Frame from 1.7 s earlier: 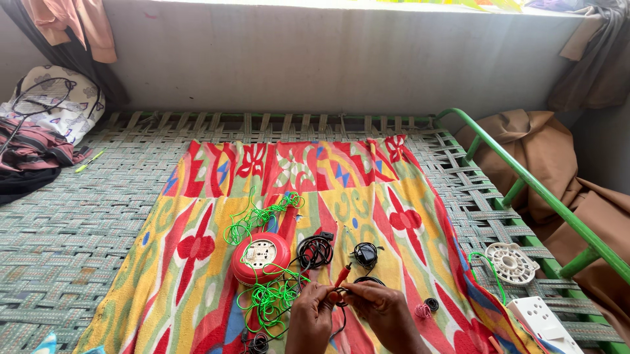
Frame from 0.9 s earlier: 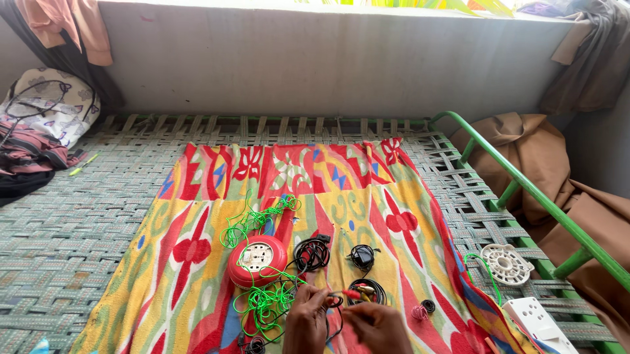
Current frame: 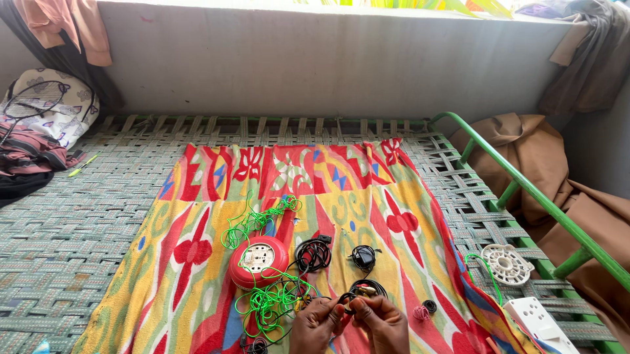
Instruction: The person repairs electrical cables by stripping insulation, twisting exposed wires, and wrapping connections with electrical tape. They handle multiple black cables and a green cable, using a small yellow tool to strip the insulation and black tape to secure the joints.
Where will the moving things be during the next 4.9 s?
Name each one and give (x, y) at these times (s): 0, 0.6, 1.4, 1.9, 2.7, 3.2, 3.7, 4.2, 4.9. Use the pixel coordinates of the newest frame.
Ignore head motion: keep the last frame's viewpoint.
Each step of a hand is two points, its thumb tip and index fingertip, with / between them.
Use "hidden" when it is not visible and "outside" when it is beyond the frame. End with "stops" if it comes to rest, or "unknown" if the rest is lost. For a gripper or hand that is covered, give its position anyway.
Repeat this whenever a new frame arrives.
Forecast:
left hand: (341, 308)/(345, 301) (336, 315)/(339, 310) (340, 304)/(343, 302) (340, 306)/(341, 293) (334, 299)/(335, 288) (329, 301)/(332, 284) (331, 305)/(338, 298) (337, 294)/(342, 289) (337, 297)/(341, 297)
right hand: (360, 303)/(359, 301) (351, 318)/(343, 312) (361, 299)/(360, 291) (355, 304)/(355, 298) (350, 302)/(346, 294) (347, 298)/(350, 278) (356, 306)/(348, 294) (360, 300)/(354, 289) (358, 301)/(355, 293)

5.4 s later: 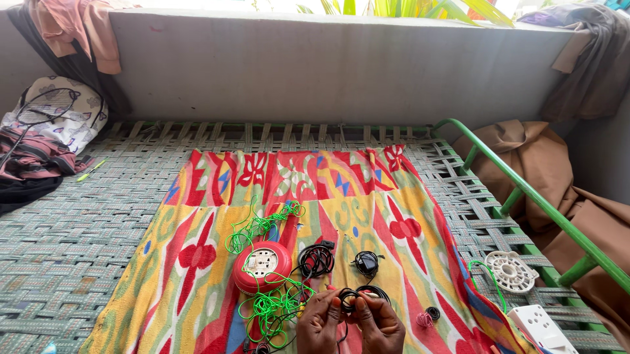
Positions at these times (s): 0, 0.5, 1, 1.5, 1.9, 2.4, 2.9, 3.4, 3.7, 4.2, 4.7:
black cable with red plug: (348, 300) (340, 306) (350, 295) (350, 299) (334, 304) (341, 311) (350, 298) (348, 299) (345, 300) (351, 295) (333, 303)
left hand: (337, 300)/(341, 291) (332, 301)/(336, 290) (338, 302)/(344, 308) (342, 307)/(346, 296) (331, 304)/(329, 295) (328, 319)/(322, 285) (325, 311)/(328, 295) (345, 308)/(336, 296) (327, 297)/(325, 294) (344, 305)/(346, 288) (327, 303)/(326, 290)
right hand: (361, 304)/(359, 297) (348, 308)/(347, 292) (363, 293)/(360, 284) (360, 302)/(358, 296) (347, 305)/(345, 291) (348, 310)/(344, 297) (363, 297)/(363, 283) (359, 300)/(358, 290) (354, 302)/(354, 292) (362, 297)/(363, 285) (342, 312)/(342, 295)

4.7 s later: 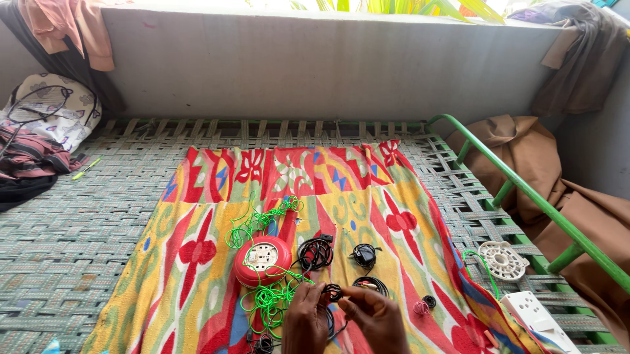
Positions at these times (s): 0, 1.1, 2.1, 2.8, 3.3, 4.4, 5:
black cable with red plug: (333, 294) (345, 287) (358, 279) (342, 287) (335, 295) (342, 296) (351, 291)
left hand: (327, 293)/(326, 281) (338, 294)/(341, 285) (328, 292)/(332, 286) (335, 294)/(332, 279) (331, 294)/(331, 285) (337, 299)/(338, 287) (339, 297)/(340, 305)
right hand: (342, 302)/(341, 286) (358, 289)/(354, 281) (371, 275)/(364, 268) (354, 289)/(350, 283) (353, 299)/(350, 280) (348, 303)/(346, 287) (361, 289)/(359, 278)

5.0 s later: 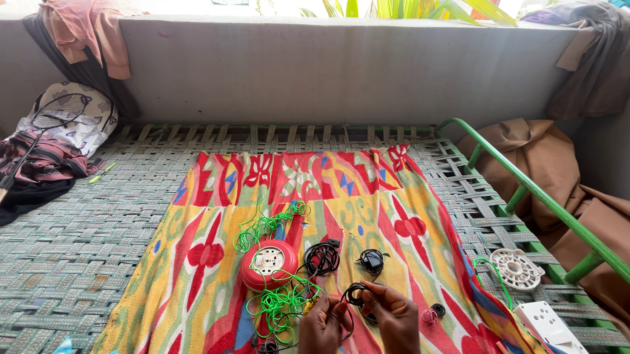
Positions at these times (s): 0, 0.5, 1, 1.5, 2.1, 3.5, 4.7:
left hand: (343, 303)/(345, 310) (349, 302)/(351, 289) (340, 309)/(343, 296) (338, 306)/(343, 298) (348, 304)/(352, 288) (345, 305)/(349, 294) (340, 302)/(345, 303)
right hand: (366, 295)/(364, 283) (366, 299)/(364, 289) (352, 312)/(353, 293) (369, 296)/(363, 290) (374, 294)/(372, 285) (370, 302)/(366, 291) (366, 296)/(364, 283)

